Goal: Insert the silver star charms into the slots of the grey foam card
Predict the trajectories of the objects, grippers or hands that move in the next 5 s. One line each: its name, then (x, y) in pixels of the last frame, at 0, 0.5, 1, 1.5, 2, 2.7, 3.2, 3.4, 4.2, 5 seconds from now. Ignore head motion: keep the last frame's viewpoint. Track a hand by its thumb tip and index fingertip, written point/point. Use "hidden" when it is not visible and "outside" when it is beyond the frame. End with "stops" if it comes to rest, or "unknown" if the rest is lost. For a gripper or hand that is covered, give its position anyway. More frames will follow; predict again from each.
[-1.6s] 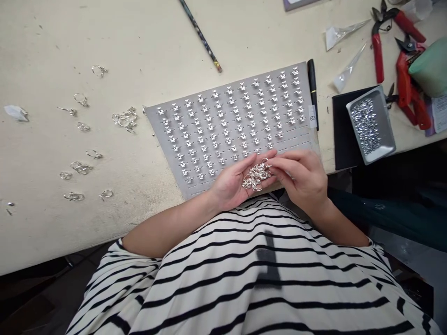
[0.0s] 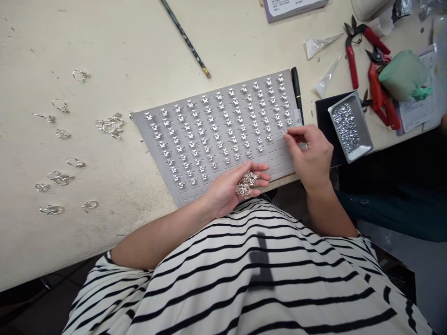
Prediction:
silver star ring: hidden hidden hidden (282, 144) (272, 144) stops
silver star ring: hidden hidden hidden hidden hidden hidden (268, 171) (278, 158) (290, 142) (291, 130)
left hand: (252, 160)/(267, 170) (244, 156)/(269, 159) (244, 156)/(267, 158) (246, 157)/(269, 160) (246, 157)/(269, 161) (249, 160)/(268, 159) (264, 170)/(270, 164) (259, 167)/(265, 170) (258, 166)/(262, 173) (252, 163)/(264, 169)
right hand: (287, 138)/(286, 134) (279, 143)/(283, 131) (267, 176)/(258, 168) (283, 150)/(281, 145) (276, 149)/(270, 148) (264, 179)/(262, 176) (274, 169)/(271, 167) (280, 157)/(279, 154) (291, 145)/(289, 140) (291, 132)/(293, 135)

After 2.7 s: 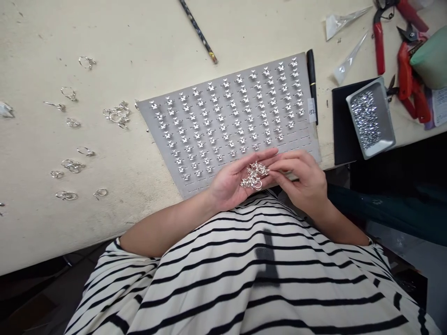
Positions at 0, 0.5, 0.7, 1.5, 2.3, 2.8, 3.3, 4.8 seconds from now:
silver star ring: hidden (276, 164) (287, 152) (301, 134) (302, 121) stops
silver star ring: hidden hidden hidden hidden hidden (267, 164) (289, 150) (294, 140)
left hand: (256, 153)/(277, 152) (272, 164)/(278, 157) (266, 160)/(272, 164) (265, 159)/(269, 167) (259, 156)/(271, 163) (256, 153)/(278, 155) (258, 157)/(277, 156) (262, 159)/(279, 158)
right hand: (271, 173)/(269, 170) (282, 163)/(279, 160) (289, 151)/(288, 147) (302, 137)/(300, 133) (303, 123)/(304, 127) (274, 171)/(268, 164) (289, 154)/(289, 143) (297, 145)/(294, 141)

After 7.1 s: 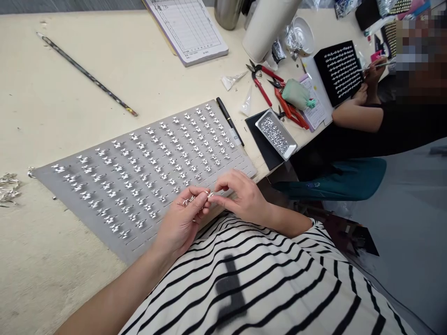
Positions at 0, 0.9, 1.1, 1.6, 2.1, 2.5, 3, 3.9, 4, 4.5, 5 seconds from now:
bunch of silver star rings: (190, 200) (198, 210) (197, 210) (198, 210) (197, 211) (199, 210) (178, 249) (159, 274) (154, 284) (138, 294) (137, 290)
silver star ring: (210, 195) (235, 150) (236, 149) (235, 153) (226, 159) hidden hidden hidden hidden hidden hidden
left hand: (211, 192)/(206, 196) (208, 188)/(214, 192) (207, 189)/(213, 193) (207, 188)/(213, 193) (209, 188)/(213, 192) (203, 188)/(212, 192) (179, 226)/(190, 228) (154, 253)/(165, 258) (150, 257)/(159, 266) (135, 275)/(154, 265) (137, 271)/(154, 267)
right hand: (210, 199)/(213, 191) (237, 154)/(236, 152) (236, 151)/(237, 150) (234, 156)/(240, 153) (226, 160)/(228, 159) (229, 156)/(227, 149) (225, 160)/(223, 142) (161, 285)/(148, 292) (156, 292)/(142, 304) (168, 223)/(155, 220) (170, 224)/(159, 223)

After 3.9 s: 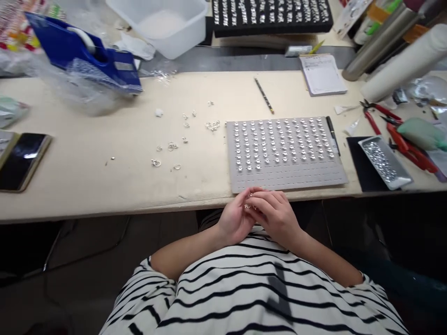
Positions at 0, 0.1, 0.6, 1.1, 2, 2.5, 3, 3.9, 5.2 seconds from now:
bunch of silver star rings: (249, 202) (245, 204) (240, 199) (240, 197) (240, 196) (241, 194) (241, 195) (247, 196) (213, 201)
silver star ring: hidden hidden (259, 170) (259, 172) (265, 166) stops
silver star ring: hidden hidden hidden hidden hidden hidden hidden (252, 181) (237, 174)
left hand: (250, 188)/(261, 191) (249, 187)/(256, 192) (249, 184)/(251, 192) (248, 184)/(251, 193) (246, 182)/(251, 191) (247, 182)/(252, 190) (245, 182)/(255, 183) (242, 179)/(258, 176) (210, 183)/(230, 185)
right hand: (250, 207)/(245, 202) (247, 208)/(243, 204) (263, 177)/(258, 170) (265, 178)/(260, 173) (265, 166)/(268, 166) (275, 182)/(270, 183) (284, 185)/(287, 205) (259, 186)/(249, 174) (238, 177)/(240, 175)

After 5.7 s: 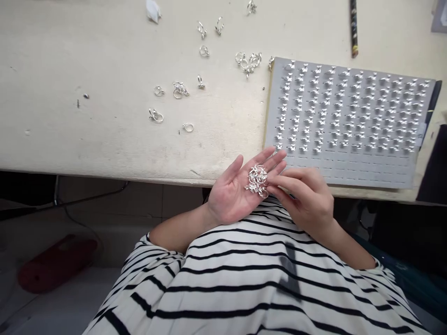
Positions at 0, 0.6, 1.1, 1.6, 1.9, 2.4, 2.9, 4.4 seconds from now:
bunch of silver star rings: (257, 181) (256, 184) (258, 195) (250, 200) (246, 203) (252, 182) (260, 187) (256, 181)
silver star ring: hidden (284, 182) (278, 200) (277, 166) (275, 164) hidden hidden hidden
left hand: (244, 153)/(276, 148) (281, 185)/(281, 178) (285, 200)/(274, 204) (274, 189)/(273, 200) (269, 185)/(270, 196) (241, 157)/(270, 150) (250, 162)/(282, 158) (235, 153)/(272, 147)
right hand: (271, 188)/(270, 182) (285, 187)/(285, 185) (282, 203)/(277, 201) (283, 169)/(280, 167) (282, 171)/(274, 171) (287, 183)/(284, 176) (275, 186)/(272, 182) (282, 190)/(281, 183)

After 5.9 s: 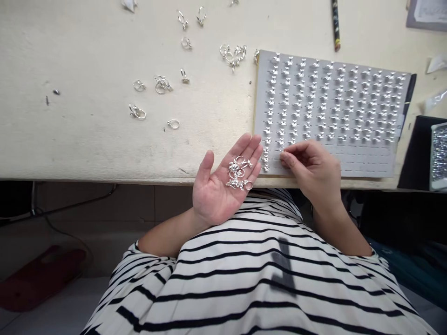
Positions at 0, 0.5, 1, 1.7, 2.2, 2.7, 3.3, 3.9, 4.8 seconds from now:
bunch of silver star rings: (240, 173) (240, 173) (248, 181) (239, 175) (243, 175) (251, 177) (242, 174) (247, 175) (260, 184)
silver star ring: hidden hidden (255, 171) (278, 161) (278, 160) (278, 160) (278, 160) (278, 160) hidden
silver star ring: hidden hidden hidden hidden hidden (260, 187) (288, 165) (279, 169) hidden
left hand: (212, 147)/(244, 131) (214, 146)/(249, 134) (224, 151)/(264, 142) (214, 149)/(247, 133) (216, 148)/(251, 130) (226, 149)/(265, 132) (216, 148)/(245, 130) (221, 148)/(250, 131) (260, 161)/(282, 156)
right hand: (283, 155)/(284, 154) (277, 151)/(283, 151) (257, 177)/(256, 168) (280, 165)/(279, 160) (296, 172)/(298, 160) (262, 191)/(262, 183) (287, 172)/(289, 170) (279, 179)/(279, 174) (286, 183)/(286, 182)

